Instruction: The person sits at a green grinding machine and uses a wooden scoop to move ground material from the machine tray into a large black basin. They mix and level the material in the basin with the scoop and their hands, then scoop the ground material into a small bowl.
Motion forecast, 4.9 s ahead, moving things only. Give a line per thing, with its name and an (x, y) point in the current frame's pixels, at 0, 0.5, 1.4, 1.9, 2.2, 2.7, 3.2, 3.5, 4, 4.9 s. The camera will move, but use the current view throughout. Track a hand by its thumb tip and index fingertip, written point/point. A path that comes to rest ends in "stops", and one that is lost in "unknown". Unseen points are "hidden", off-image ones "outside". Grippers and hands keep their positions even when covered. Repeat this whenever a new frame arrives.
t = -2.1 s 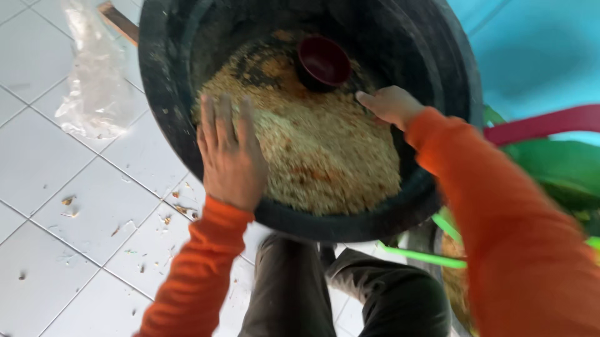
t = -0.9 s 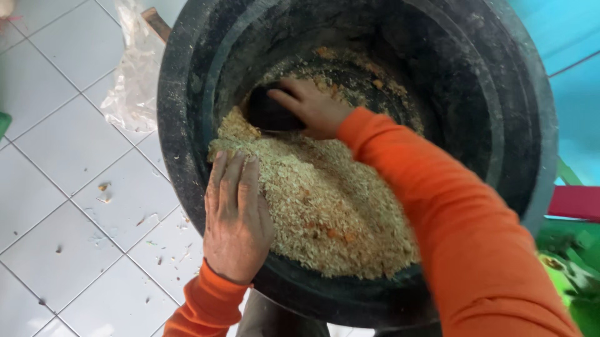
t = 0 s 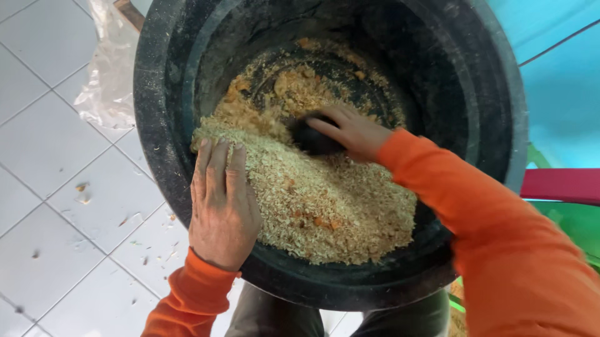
small black bowl with maroon interior: (317, 134) (322, 76) (370, 133) (310, 61) (326, 130) (353, 138) (261, 94) (342, 132) (303, 93) (368, 147)
left hand: (240, 182)/(236, 147) (241, 179)/(235, 145) (246, 176)/(240, 142) (236, 177)/(233, 144) (237, 178)/(234, 145) (243, 179)/(237, 146) (241, 179)/(235, 146) (245, 178)/(238, 146) (245, 179)/(238, 146) (248, 171)/(240, 139)
right hand: (345, 147)/(305, 120) (345, 98)/(320, 64) (372, 135)/(387, 109) (331, 87)/(311, 46) (346, 152)/(318, 120) (352, 131)/(367, 96) (287, 110)/(252, 103) (356, 147)/(329, 120) (320, 121)/(301, 88) (376, 145)/(369, 117)

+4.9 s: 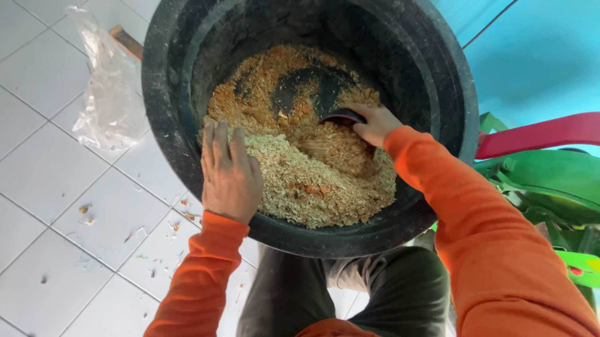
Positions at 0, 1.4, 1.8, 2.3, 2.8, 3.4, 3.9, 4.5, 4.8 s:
small black bowl with maroon interior: (348, 131) (344, 135) (361, 104) (381, 90) (474, 171) (559, 319) (563, 325) outside outside
left hand: (245, 156)/(235, 127) (274, 96)/(275, 92) (112, 115)/(85, 106) (137, 221)/(138, 209) (398, 140)/(399, 94) (547, 244)/(526, 219) (522, 251)/(517, 232) (510, 286)/(556, 262) (526, 300)/(569, 269)
right hand: (355, 129)/(346, 107) (351, 125)/(338, 112) (380, 91)/(370, 89) (432, 84)/(399, 76) (568, 179)/(497, 145) outside (522, 326)/outside outside outside

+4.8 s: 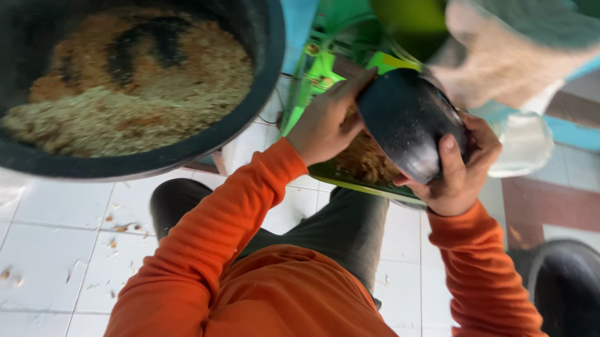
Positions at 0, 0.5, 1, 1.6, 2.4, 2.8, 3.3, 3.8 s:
small black bowl with maroon interior: (411, 124) (207, 15) (220, 43) (212, 36) (114, 73) (225, 59) (237, 49) (283, 50)
left hand: (361, 119)/(368, 71) (144, 116)/(106, 93) (138, 138)/(115, 116) (134, 143)/(112, 118) (135, 149)/(110, 122) (124, 139)/(99, 113) (119, 136)/(93, 113) (161, 100)/(147, 72)
right hand: (389, 178)/(447, 133) (212, 49)/outside (220, 65)/(211, 34) (206, 54)/(197, 15) (151, 69)/(104, 74) (226, 52)/(208, 41) (252, 18)/(246, 32) (309, 9)/(277, 19)

